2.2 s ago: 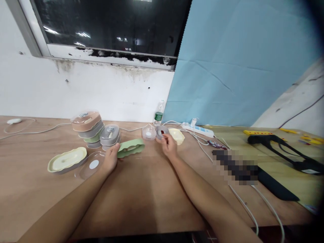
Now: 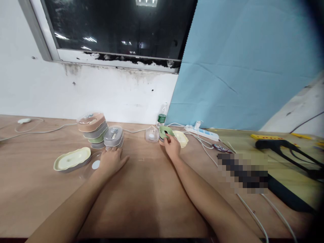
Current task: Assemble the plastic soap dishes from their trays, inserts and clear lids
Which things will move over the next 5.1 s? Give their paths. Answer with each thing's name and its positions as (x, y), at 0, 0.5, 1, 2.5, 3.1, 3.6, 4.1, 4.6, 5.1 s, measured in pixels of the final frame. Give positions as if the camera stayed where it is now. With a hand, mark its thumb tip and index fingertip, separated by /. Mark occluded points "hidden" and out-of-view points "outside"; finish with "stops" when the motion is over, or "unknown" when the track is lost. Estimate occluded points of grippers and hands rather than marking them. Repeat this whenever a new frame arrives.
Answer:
clear lid with round sticker: (95, 165) (95, 165) (102, 162) (130, 160) (151, 135) stops
cream soap dish tray: (72, 159) (72, 159) (72, 159) (73, 159) (87, 158) (111, 156) (130, 162) (133, 156) (133, 148)
gray soap dish insert: (76, 167) (76, 167) (76, 167) (76, 167) (86, 167) (105, 166) (124, 163) (140, 160) (135, 161)
left hand: (128, 156)/(121, 155) (128, 157)/(121, 156) (132, 162)/(128, 158) (119, 149)/(111, 150) (124, 154)/(114, 158) (139, 168)/(138, 162) (135, 173)/(136, 152) (137, 168)/(134, 148) (130, 153)/(133, 147)
right hand: (166, 138)/(165, 135) (165, 138)/(163, 136) (162, 139)/(161, 136) (131, 175)/(134, 167) (151, 142)/(153, 137) (151, 143)/(152, 135) (150, 146)/(151, 138) (146, 152)/(141, 146) (142, 158)/(139, 146)

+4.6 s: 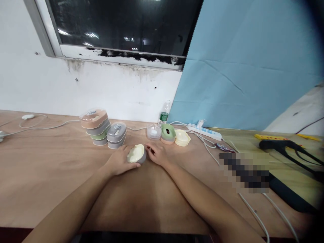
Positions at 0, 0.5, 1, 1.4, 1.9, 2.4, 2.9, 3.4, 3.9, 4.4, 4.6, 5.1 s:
cream soap dish tray: (136, 153) (135, 146) (128, 142) (138, 154) (138, 155) (138, 155) (145, 145) (187, 128) (186, 130) (182, 132) stops
gray soap dish insert: (142, 158) (137, 158) (152, 142) (181, 126) (169, 128) stops
left hand: (139, 165)/(136, 146) (133, 151)/(135, 144) (127, 148)/(131, 140) (137, 164)/(139, 147) (138, 166)/(140, 148) (139, 165)/(139, 148) (135, 157)/(134, 141) (118, 140)/(114, 133) (118, 140)/(114, 134) (119, 141)/(116, 133) (120, 141)/(116, 135) (121, 142)/(114, 133)
right hand: (148, 150)/(143, 144) (144, 155)/(141, 144) (162, 144)/(162, 136) (184, 135)/(187, 129) (171, 136)/(169, 131) (165, 139)/(165, 132) (158, 148)/(153, 145) (193, 137)/(194, 132) (191, 138)/(193, 132) (183, 138)/(183, 131) (185, 137)/(185, 132) (182, 137)/(182, 132)

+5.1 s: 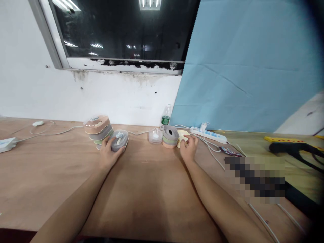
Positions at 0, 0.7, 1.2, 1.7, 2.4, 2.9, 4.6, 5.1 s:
clear lid with label: (119, 139) (142, 157) (144, 145) (154, 135) stops
gray soap dish insert: (119, 143) (142, 161) (139, 158) (138, 157) (138, 155) (156, 138) (171, 129) (171, 128)
left hand: (122, 146)/(116, 138) (139, 169)/(140, 152) (136, 164)/(133, 143) (136, 164)/(135, 147) (135, 161)/(135, 150) (130, 159)/(131, 145) (139, 171)/(140, 155) (139, 181)/(141, 156)
right hand: (183, 140)/(183, 136) (148, 168)/(145, 149) (157, 146)/(151, 145) (156, 138)/(156, 141) (153, 145)/(152, 141) (168, 140)/(167, 138) (172, 133)/(175, 132) (173, 134)/(175, 131)

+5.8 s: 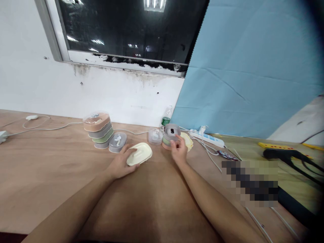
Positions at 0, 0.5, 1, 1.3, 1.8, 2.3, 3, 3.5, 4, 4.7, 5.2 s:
cream soap dish tray: (139, 155) (175, 124) (186, 137) (184, 141) (184, 141) (184, 141) (184, 141) (184, 141) (184, 141) hidden hidden
clear lid with label: (117, 140) (117, 140) (120, 140) (133, 146) (136, 149) (138, 150) (155, 134) stops
gray soap dish insert: (117, 145) (117, 145) (121, 144) (134, 150) (136, 154) (134, 158) (136, 154) (136, 149) (133, 144) (138, 151) (135, 149)
cream soap dish tray: hidden hidden hidden hidden hidden (131, 166) (139, 161) (137, 154) (184, 121) (186, 138) (187, 138)
left hand: (137, 165)/(137, 150) (132, 153)/(131, 144) (127, 152)/(123, 143) (133, 157)/(132, 148) (135, 157)/(133, 145) (126, 147)/(130, 147) (137, 164)/(133, 150) (126, 147)/(126, 155) (123, 145)/(125, 152) (129, 151)/(132, 150) (123, 145)/(126, 156)
right hand: (171, 141)/(175, 135) (185, 131)/(185, 131) (196, 134)/(193, 141) (200, 137)/(196, 144) (151, 157)/(151, 149) (151, 156)/(148, 154) (155, 145)/(154, 140) (147, 152)/(149, 149) (190, 133)/(187, 136) (192, 139)/(191, 146) (148, 159)/(141, 155)

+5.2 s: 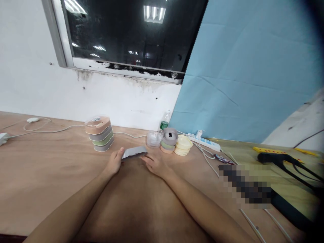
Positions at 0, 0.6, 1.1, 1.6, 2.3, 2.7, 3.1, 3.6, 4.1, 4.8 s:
gray soap dish insert: (134, 153) (154, 134) (169, 131) stops
clear lid with label: (97, 122) (97, 122) (97, 122) (97, 122) (105, 123) (145, 162) (146, 152) (155, 136) stops
peach soap dish insert: (98, 127) (98, 127) (98, 127) (98, 127) (107, 127) (144, 168) (141, 165) (139, 164) (139, 164) (139, 160)
left hand: (123, 148)/(125, 159) (121, 148)/(136, 157) (133, 159)/(136, 158) (113, 143)/(103, 133) (112, 135)/(93, 122) (140, 176)/(140, 154) (138, 172)/(136, 147) (136, 172)/(136, 151) (136, 172)/(136, 152) (136, 170)/(135, 149)
right hand: (147, 162)/(140, 159) (160, 148)/(157, 148) (172, 138)/(169, 137) (161, 155)/(157, 154) (155, 160)/(152, 158) (153, 175)/(148, 156) (158, 152)/(154, 156) (159, 135)/(154, 141) (158, 140)/(157, 148) (147, 169)/(147, 159)

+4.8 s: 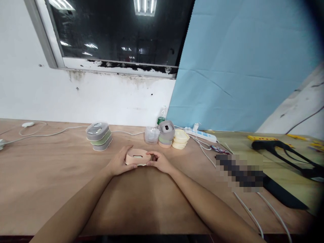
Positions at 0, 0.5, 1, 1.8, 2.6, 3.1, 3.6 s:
peach soap dish insert: (138, 157) (139, 153) (160, 129) (165, 125) stops
cream soap dish tray: (139, 164) (137, 163) (138, 161) (137, 161) (140, 158) (188, 127) (182, 134)
left hand: (135, 166)/(133, 146) (135, 166)/(130, 141) (135, 166)/(132, 143) (136, 167)/(134, 147) (130, 153)/(132, 146) (107, 138)/(90, 128) (103, 137)/(88, 130)
right hand: (146, 164)/(146, 155) (148, 161)/(148, 150) (169, 134)/(168, 138) (169, 124)/(172, 132) (149, 162)/(148, 159) (189, 134)/(188, 137) (188, 135)/(186, 140)

